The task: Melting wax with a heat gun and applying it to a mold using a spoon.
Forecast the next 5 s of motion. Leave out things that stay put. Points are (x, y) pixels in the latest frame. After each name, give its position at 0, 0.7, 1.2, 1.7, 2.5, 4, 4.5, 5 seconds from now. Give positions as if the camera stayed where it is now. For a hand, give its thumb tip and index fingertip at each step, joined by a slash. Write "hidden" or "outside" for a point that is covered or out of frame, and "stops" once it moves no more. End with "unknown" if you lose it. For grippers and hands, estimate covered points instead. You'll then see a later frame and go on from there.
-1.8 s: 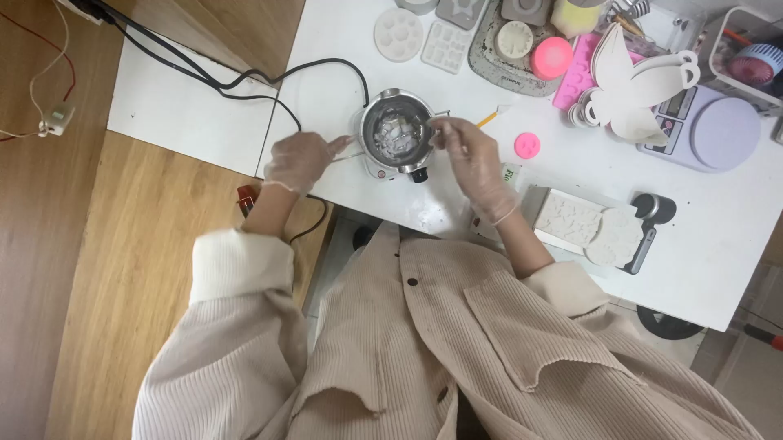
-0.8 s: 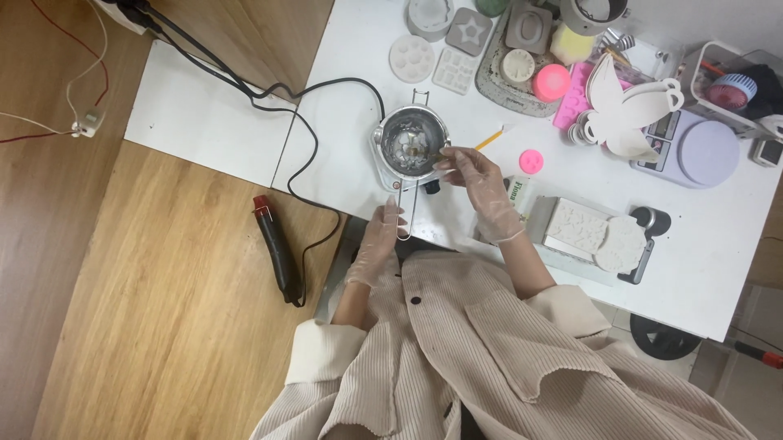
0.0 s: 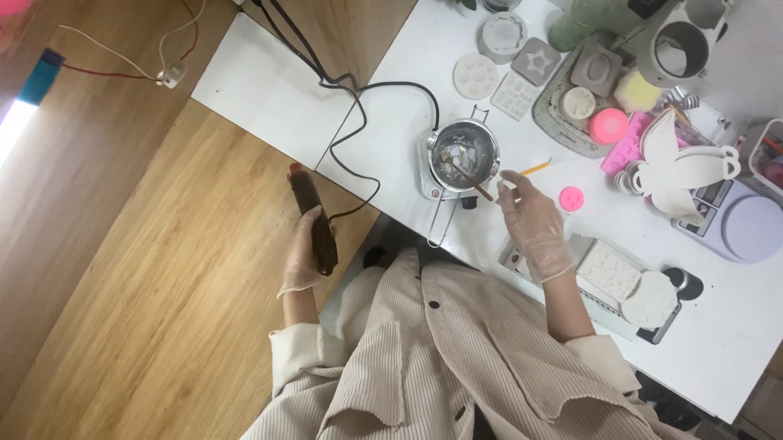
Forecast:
black and red heat gun: (313, 220) (288, 175) (407, 210) (429, 219) (256, 230) (486, 151) (543, 69) (518, 66)
left hand: (318, 211)/(324, 217) (290, 217)/(257, 191) (392, 212)/(387, 192) (336, 216)/(373, 204) (170, 244)/(241, 227) (384, 209)/(450, 107) (443, 164)/(415, 144) (429, 197)/(408, 191)
right hand: (501, 187)/(505, 176) (522, 201)/(518, 211) (431, 196)/(407, 187) (434, 242)/(431, 199) (477, 192)/(454, 198) (462, 195)/(513, 103) (500, 48)/outside (490, 41)/(523, 19)

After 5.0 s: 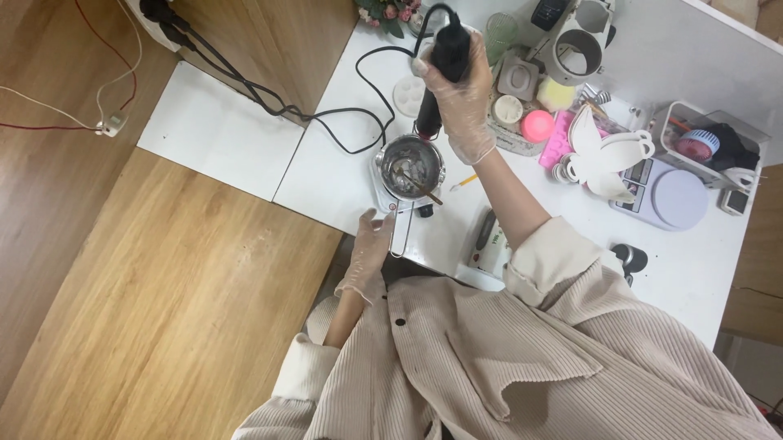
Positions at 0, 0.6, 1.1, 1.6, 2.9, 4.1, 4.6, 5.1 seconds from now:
black and red heat gun: (440, 79) (439, 91) (446, 91) (442, 93) (446, 91) (376, 173) (379, 173) (382, 175)
steel melting pot with wire handle: (411, 167) (412, 166) (415, 164) (412, 164) (413, 162) (433, 137) (442, 131) (442, 129)
left hand: (391, 214)/(371, 212) (403, 227)/(402, 229) (399, 229)/(413, 234) (396, 227)/(413, 236) (397, 225)/(414, 234) (396, 224)/(411, 234) (395, 227)/(408, 233) (385, 227)/(400, 235)
right hand: (416, 63)/(440, 43) (416, 77)/(439, 60) (424, 77)/(446, 60) (422, 81)/(447, 62) (423, 80)/(445, 63) (367, 202)/(352, 168) (365, 204)/(352, 170) (372, 208)/(358, 171)

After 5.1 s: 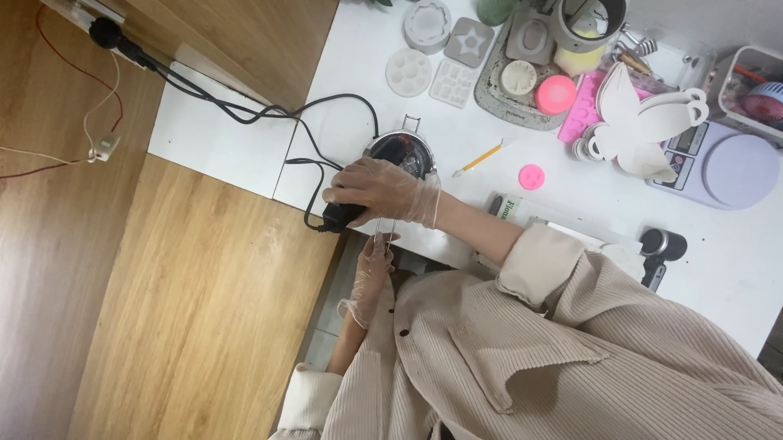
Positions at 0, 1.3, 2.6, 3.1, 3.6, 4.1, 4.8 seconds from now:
black and red heat gun: (358, 196) (439, 80) (426, 94) (409, 116) (379, 132) (368, 132) (359, 140)
left hand: (380, 235)/(397, 239) (386, 238)/(403, 241) (389, 243)/(407, 245) stops
right hand: (354, 228)/(329, 198) (444, 22)/(450, 17) (418, 50)/(429, 41) (380, 112)/(401, 81) (356, 153)/(360, 114) (348, 161)/(345, 120) (344, 172)/(337, 133)

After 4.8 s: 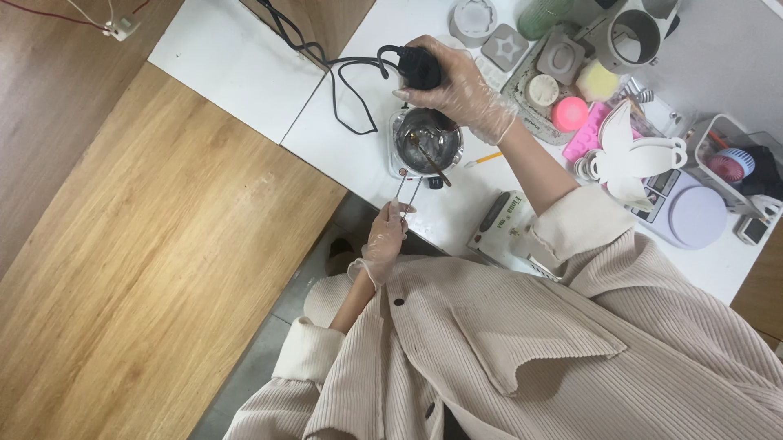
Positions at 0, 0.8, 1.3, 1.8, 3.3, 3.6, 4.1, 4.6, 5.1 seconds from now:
black and red heat gun: (421, 73) (422, 75) (428, 74) (431, 69) (400, 88) (400, 85) (395, 90) stops
steel melting pot with wire handle: (428, 141) (430, 141) (434, 141) (436, 140) (440, 125) stops
left hand: (395, 201)/(414, 214) (395, 201)/(414, 214) (398, 201)/(417, 214) (399, 201)/(419, 215) (382, 153)/(382, 169) stops
right hand: (395, 101)/(402, 60) (398, 102)/(402, 61) (404, 102)/(408, 59) (405, 95)/(413, 54) (384, 122)/(381, 78) (383, 117)/(383, 69) (381, 119)/(377, 74) (383, 121)/(381, 82) (382, 122)/(382, 81)

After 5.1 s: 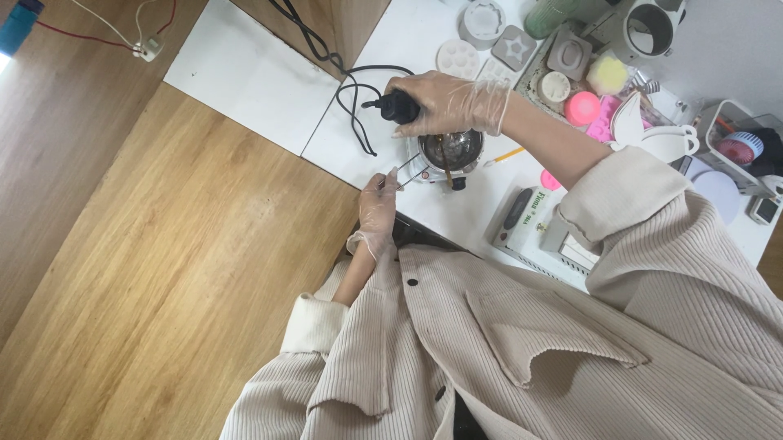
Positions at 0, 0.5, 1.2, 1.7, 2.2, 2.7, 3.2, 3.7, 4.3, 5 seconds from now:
black and red heat gun: (407, 110) (409, 107) (413, 103) (414, 102) (415, 102) (416, 102) (435, 94) (483, 77) (534, 85) (556, 136)
left hand: (395, 172)/(396, 186) (394, 173)/(396, 188) (394, 173)/(396, 188) (394, 172)/(396, 188) (394, 174)/(396, 191) (394, 176)/(396, 194) (392, 177)/(395, 194) (390, 183)/(391, 198) (389, 198)/(393, 214) (402, 206)/(410, 224)
right hand: (395, 140)/(392, 101) (396, 138)/(393, 97) (398, 134)/(396, 89) (400, 133)/(398, 87) (401, 132)/(400, 90) (402, 133)/(401, 89) (409, 109)/(421, 64) (463, 74)/(487, 47) (524, 71)/(545, 59) (599, 105)/(585, 120)

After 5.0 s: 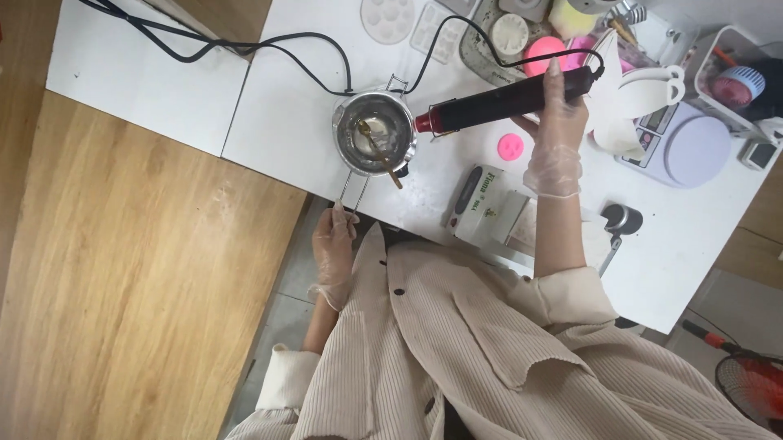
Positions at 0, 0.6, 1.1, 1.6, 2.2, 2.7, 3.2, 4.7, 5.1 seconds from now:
black and red heat gun: (508, 101) (504, 114) (499, 122) (497, 125) (497, 128) (499, 128) (499, 128) (501, 144) (497, 142)
steel melting pot with wire handle: (374, 133) (372, 132) (369, 126) (366, 120) (366, 120) (366, 120) (366, 120) (372, 126) (372, 125)
small gold spoon: (380, 155) (380, 155) (380, 155) (380, 155) (364, 138) (356, 129) (345, 109) (350, 120) (350, 120)
left hand: (339, 204)/(352, 220) (347, 194)/(360, 207) (347, 186)/(357, 196) (375, 179)/(368, 162) (392, 178)/(384, 181) (353, 152)/(351, 141) (317, 102)/(315, 87) (364, 193)/(381, 198) (370, 196)/(385, 201)
right hand: (556, 64)/(544, 75) (553, 80)/(538, 94) (553, 95)/(535, 110) (552, 100)/(532, 113) (552, 102)/(532, 115) (553, 103)/(533, 115) (555, 104)/(533, 114) (554, 124)/(531, 135) (552, 126)/(526, 135)

